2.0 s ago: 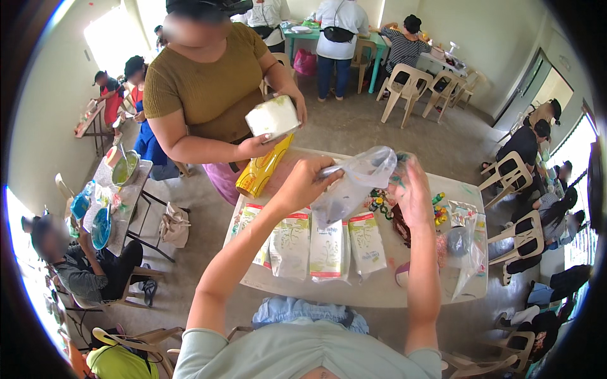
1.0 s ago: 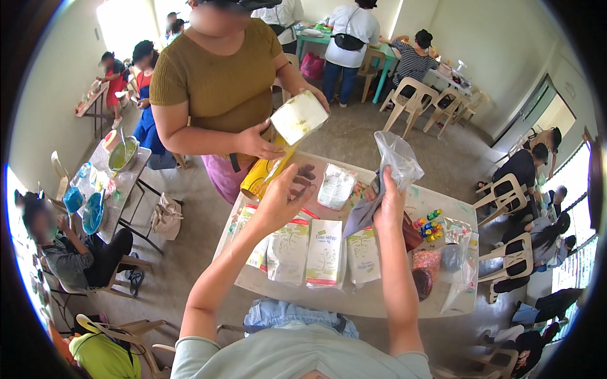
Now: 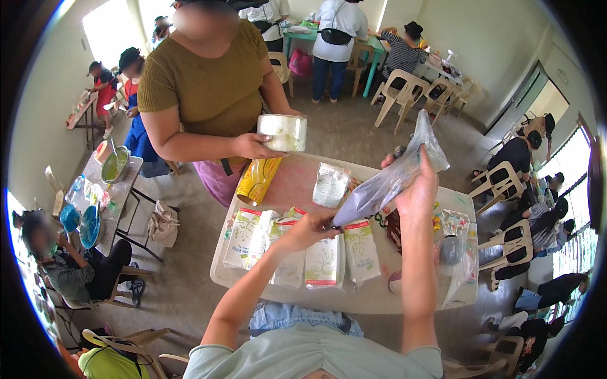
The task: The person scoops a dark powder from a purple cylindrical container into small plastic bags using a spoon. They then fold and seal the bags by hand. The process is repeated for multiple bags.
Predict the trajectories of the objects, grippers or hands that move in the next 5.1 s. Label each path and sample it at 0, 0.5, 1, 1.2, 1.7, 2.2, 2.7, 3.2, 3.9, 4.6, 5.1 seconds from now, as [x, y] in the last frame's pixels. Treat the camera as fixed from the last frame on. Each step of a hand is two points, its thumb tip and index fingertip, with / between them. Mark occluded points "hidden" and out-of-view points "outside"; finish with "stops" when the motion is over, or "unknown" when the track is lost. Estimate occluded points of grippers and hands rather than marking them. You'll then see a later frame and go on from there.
clear plastic piping bag with purple filling: [391, 180] [400, 177] [366, 175] [359, 178] [340, 185] [332, 190] [333, 180] [352, 231] [381, 302] [363, 295] [363, 295]
left hand: [339, 234]/[342, 218] [326, 241]/[329, 224] [359, 224]/[343, 180] [351, 222]/[344, 187] [338, 215]/[322, 182] [338, 220]/[309, 181] [338, 234]/[316, 196] [335, 245]/[334, 224] [354, 301]/[369, 290] [347, 297]/[347, 280] [346, 289]/[350, 276]
right hand: [424, 147]/[409, 144] [428, 144]/[413, 142] [354, 181]/[361, 161] [361, 174]/[371, 153] [344, 207]/[355, 184] [344, 205]/[353, 189] [320, 207]/[330, 205] [334, 264]/[336, 257] [402, 299]/[408, 291] [390, 296]/[386, 289] [376, 301]/[379, 290]

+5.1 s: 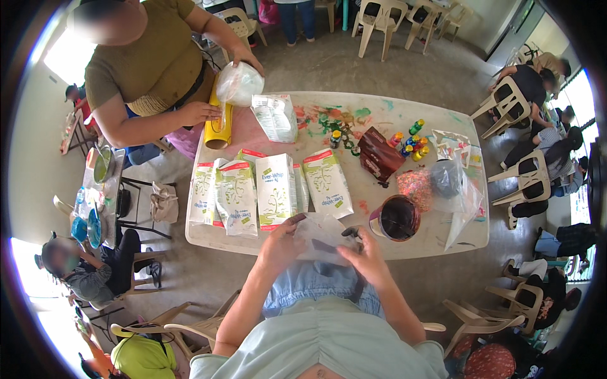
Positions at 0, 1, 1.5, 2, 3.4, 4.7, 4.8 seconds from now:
clear plastic piping bag with purple filling: [322, 240] [329, 233] [330, 228] [328, 224] [326, 229] stops
left hand: [297, 234]/[305, 217] [309, 248]/[320, 242] [312, 243]/[326, 232] [316, 238]/[325, 225] [306, 235]/[313, 219] [305, 229]/[314, 214] [306, 230]/[313, 213]
right hand: [341, 248]/[346, 233] [346, 217]/[343, 208] [424, 216]/[428, 210] [362, 247]/[358, 237] [405, 231]/[414, 226] [417, 223]/[424, 225] [417, 224]/[423, 226]

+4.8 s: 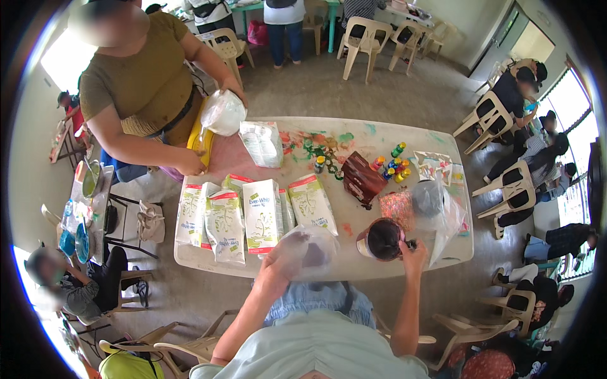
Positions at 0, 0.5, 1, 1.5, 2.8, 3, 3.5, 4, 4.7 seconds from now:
clear plastic piping bag with purple filling: [309, 252] [310, 255] [310, 257] [313, 252] [316, 249] [319, 249] [321, 250] [303, 255] [290, 250]
purple cylindrical container: [381, 240] [367, 242] [333, 210] [303, 211] [308, 201] [309, 203] [309, 204] [303, 205] [290, 199]
left hand: [293, 253]/[299, 236] [299, 254]/[301, 234] [297, 237]/[304, 230] [298, 233]/[301, 235] [306, 232]/[311, 231] [308, 234]/[313, 230] [306, 237]/[309, 230] [295, 244]/[298, 235] [285, 230]/[295, 228]
right hand: [400, 242]/[407, 245] [388, 235]/[394, 234] [360, 202]/[371, 202] [316, 204]/[319, 202] [323, 227]/[330, 222] [327, 222]/[333, 220] [333, 230]/[328, 237] [324, 217]/[322, 215] [305, 227]/[303, 218]

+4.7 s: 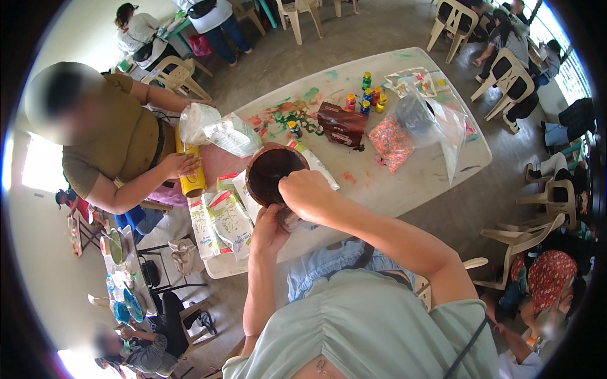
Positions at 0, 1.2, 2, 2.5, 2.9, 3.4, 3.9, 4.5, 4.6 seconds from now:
clear plastic piping bag with purple filling: [292, 222] [304, 222] [310, 222] [316, 220] [317, 218] [316, 221] [316, 225] [313, 212] [312, 214]
purple cylindrical container: [275, 173] [285, 173] [289, 172] [286, 175] [289, 175] [293, 174] [297, 181] [277, 180] [276, 181]
metal spoon: hidden hidden hidden hidden hidden hidden hidden [295, 186] [307, 191]
left hand: [280, 204]/[288, 198] [287, 208]/[291, 196] [294, 210]/[298, 202] [293, 207]/[297, 203] [293, 205]/[298, 200] [296, 204]/[302, 202] [302, 211]/[309, 210] [294, 219]/[291, 209] [292, 221]/[289, 212]
right hand: [293, 193]/[289, 185] [303, 190]/[297, 177] [299, 193]/[299, 191] [307, 186]/[309, 186] [314, 179]/[316, 177] [313, 186]/[308, 176] [311, 189]/[308, 187] [337, 186]/[338, 192] [355, 188]/[353, 196]

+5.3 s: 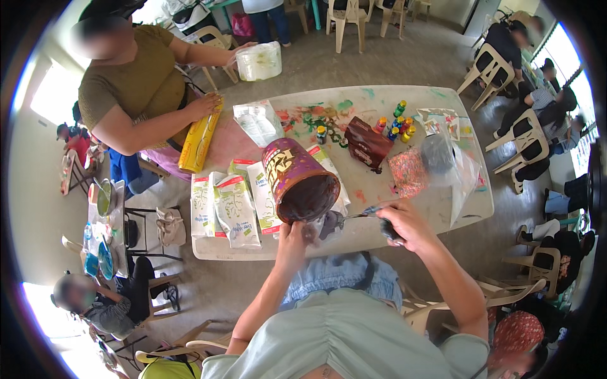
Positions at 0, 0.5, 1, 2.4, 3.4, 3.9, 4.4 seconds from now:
metal spoon: [355, 216] [330, 219] [332, 215] hidden hidden hidden [303, 188]
left hand: [300, 218]/[306, 218] [301, 235]/[302, 221] [293, 223]/[301, 217] [293, 213]/[298, 208] [303, 210]/[307, 205] [302, 210]/[305, 205] [297, 212]/[304, 205]
right hand: [376, 212]/[375, 219] [342, 218]/[350, 229] [344, 211]/[347, 221] [308, 199]/[303, 190] [314, 187]/[319, 186] [325, 195]/[322, 192] [315, 194]/[311, 191]

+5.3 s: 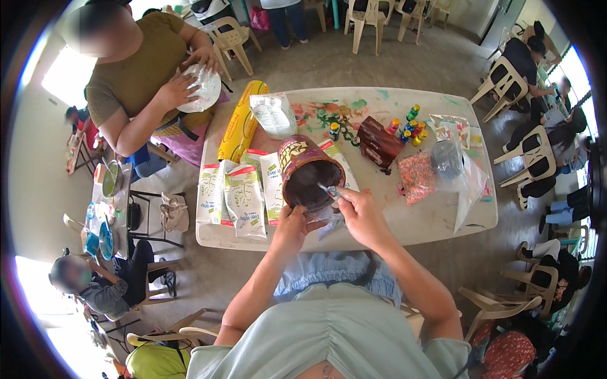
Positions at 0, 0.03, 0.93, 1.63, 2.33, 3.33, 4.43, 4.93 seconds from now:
purple cylindrical container: [310, 173] [310, 174] [306, 174] [304, 180] [299, 181] [297, 179] [384, 164] [398, 200]
metal spoon: [327, 189] [334, 187] [375, 203] [337, 213] [337, 217] [373, 210] hidden hidden
left hand: [304, 202]/[310, 197] [304, 203]/[310, 198] [295, 209]/[301, 204] [299, 216]/[311, 207] [300, 217]/[306, 207] [298, 216]/[304, 209] [306, 227]/[303, 208] [292, 237]/[295, 204]
right hand: [337, 199]/[333, 187] [338, 199]/[335, 187] [406, 205]/[402, 212] [350, 216]/[349, 210] [350, 223]/[347, 220] [405, 222]/[400, 205] [414, 159]/[419, 152] [418, 198]/[424, 193]

